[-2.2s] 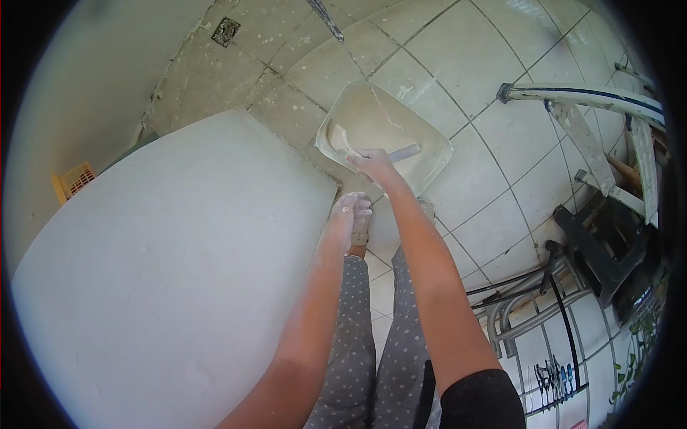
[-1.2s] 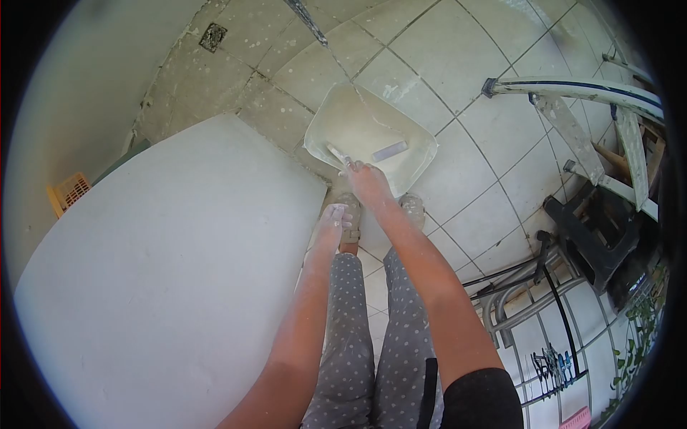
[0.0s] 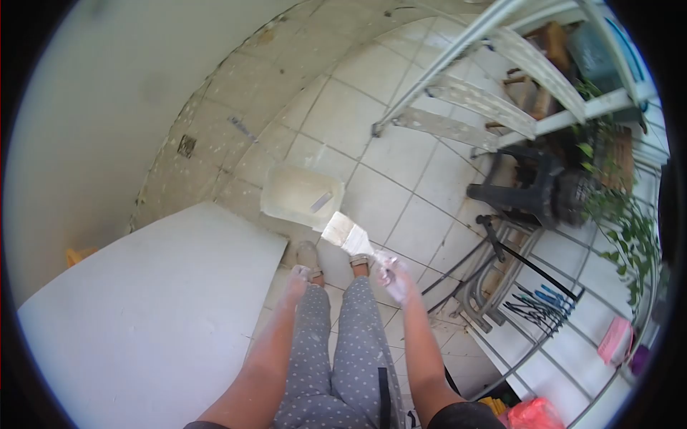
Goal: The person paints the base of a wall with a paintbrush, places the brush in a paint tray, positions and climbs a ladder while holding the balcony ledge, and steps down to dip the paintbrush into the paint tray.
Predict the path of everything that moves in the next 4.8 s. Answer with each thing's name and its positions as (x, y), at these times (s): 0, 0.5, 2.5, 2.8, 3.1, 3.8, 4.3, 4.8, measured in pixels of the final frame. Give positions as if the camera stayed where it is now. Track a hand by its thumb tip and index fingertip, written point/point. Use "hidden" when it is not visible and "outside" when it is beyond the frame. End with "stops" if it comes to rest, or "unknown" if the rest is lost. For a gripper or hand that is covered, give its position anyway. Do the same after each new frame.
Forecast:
paint-covered flat paintbrush: (359, 242) (478, 404) hidden hidden outside (518, 420) (509, 366) (503, 345)
left hand: (304, 269)/(305, 270) (329, 261)/(327, 258) unknown
right hand: (387, 259)/(377, 254) (478, 425)/(463, 425) unknown

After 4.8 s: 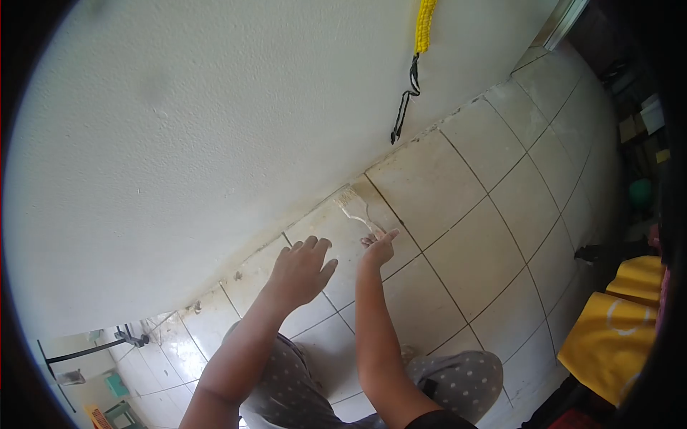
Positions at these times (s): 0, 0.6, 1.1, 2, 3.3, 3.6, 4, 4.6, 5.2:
paint-covered flat paintbrush: (359, 211) (347, 210) (352, 218) (370, 204) (375, 195) (368, 205) (358, 203) (343, 222) (366, 221)
left hand: (333, 262)/(326, 248) (310, 288)/(303, 271) (311, 285)/(304, 268) (311, 280)/(304, 264) stops
right hand: (397, 230)/(372, 226) (386, 232)/(361, 226) (386, 239)/(361, 234) (407, 224)/(383, 220) (413, 226)/(388, 213) (403, 227)/(380, 220) (395, 230)/(369, 219) (375, 240)/(357, 230) (393, 254)/(371, 236)

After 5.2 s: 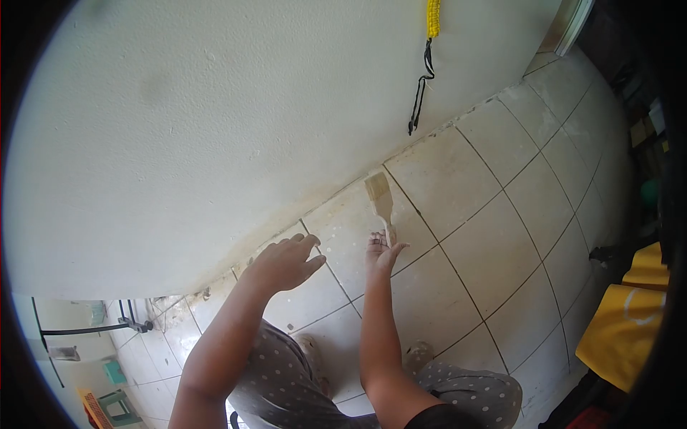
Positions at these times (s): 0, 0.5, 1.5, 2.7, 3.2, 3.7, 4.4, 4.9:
paint-covered flat paintbrush: (383, 208) (356, 208) (368, 206) (363, 205) (404, 171) (402, 165) (399, 164) (407, 179)
right hand: (410, 242)/(388, 224) (393, 229)/(372, 217) (406, 238)/(382, 228) (388, 217)/(379, 217) (429, 179)/(417, 180) (436, 180)/(419, 176) (425, 172)/(414, 172) (440, 188)/(425, 187)

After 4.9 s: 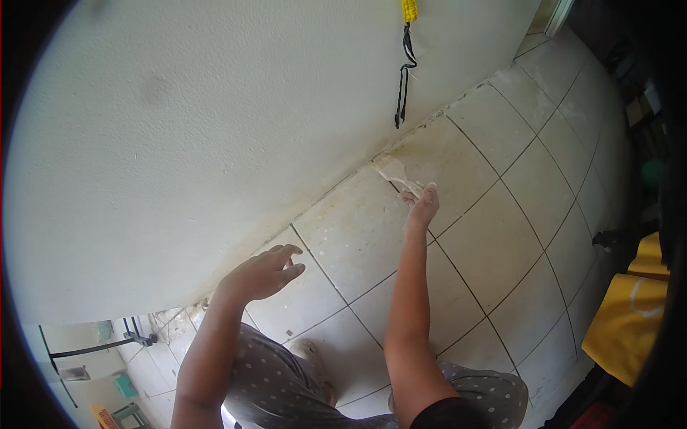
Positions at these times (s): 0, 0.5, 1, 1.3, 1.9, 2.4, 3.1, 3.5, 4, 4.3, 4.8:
paint-covered flat paintbrush: (397, 175) (384, 169) (400, 173) (392, 159) (409, 160) (419, 163) (417, 209) (439, 280) hidden hidden hidden
left hand: (301, 266)/(296, 253) (303, 266)/(298, 253) (296, 269)/(290, 256) (296, 267)/(291, 256) (290, 270)/(286, 259) (291, 268)/(287, 256) (323, 252)/(318, 236) (342, 377)/(332, 341) outside unknown
right hand: (433, 183)/(417, 182) (418, 175)/(401, 176) (434, 185)/(419, 182) (427, 168)/(413, 166) (438, 172)/(426, 170) (453, 177)/(436, 173) (455, 231)/(442, 227) (523, 221)/(499, 253) unknown

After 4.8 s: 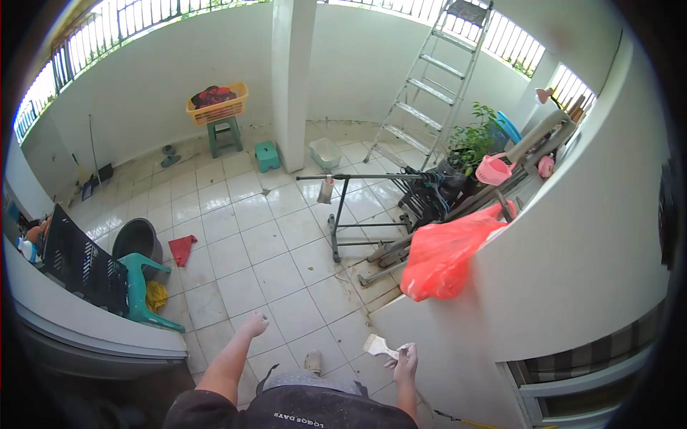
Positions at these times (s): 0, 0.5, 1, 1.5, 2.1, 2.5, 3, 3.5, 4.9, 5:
paint-covered flat paintbrush: (382, 349) (286, 207) (269, 124) (315, 96) (345, 92) (346, 95) (335, 130) (329, 140) (337, 131) (337, 131)
left hand: (269, 323)/(266, 322) (238, 295)/(238, 296) (203, 249)/(204, 252) (240, 139)/(238, 142) (299, 126)/(298, 129) (312, 126)/(310, 129) (320, 141)/(320, 144) (319, 158)/(318, 161) (317, 130)/(315, 133) (318, 125)/(317, 127)
right hand: (404, 346)/(400, 351) (301, 215)/(308, 225) (286, 137)/(286, 147) (326, 118)/(326, 122) (346, 113)/(347, 116) (342, 114)/(347, 116) (331, 148)/(332, 147) (329, 159)/(329, 156) (364, 138)/(364, 141) (367, 137)/(366, 140)

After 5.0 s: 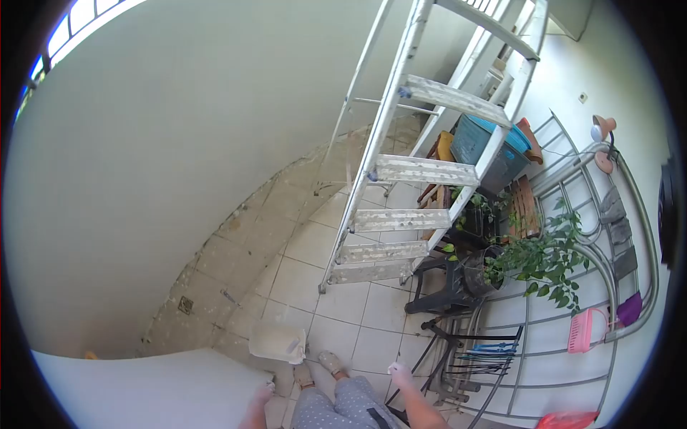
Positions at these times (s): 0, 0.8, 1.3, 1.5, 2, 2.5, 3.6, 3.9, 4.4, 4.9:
aluminium stepladder: (449, 123) (449, 123) (449, 123) (438, 105) (433, 110) (422, 111) (428, 108) (437, 114) (445, 132) (451, 137)
left hand: (274, 385)/(273, 384) (356, 283)/(352, 280) (395, 161)/(375, 139) (388, 125)/(371, 109) (380, 132)/(373, 123) (380, 130)/(372, 120) (386, 122)/(378, 117) (389, 117)/(382, 118) (389, 119)/(380, 124) (390, 121)/(382, 124)
right hand: (389, 369)/(389, 370) (472, 266)/(467, 269) (515, 176)/(514, 186) (512, 149)/(508, 155) (495, 103)/(484, 105) (479, 75)/(467, 76) (509, 116)/(499, 117) (518, 122)/(516, 119) (517, 105)/(516, 103) (521, 109)/(520, 107)

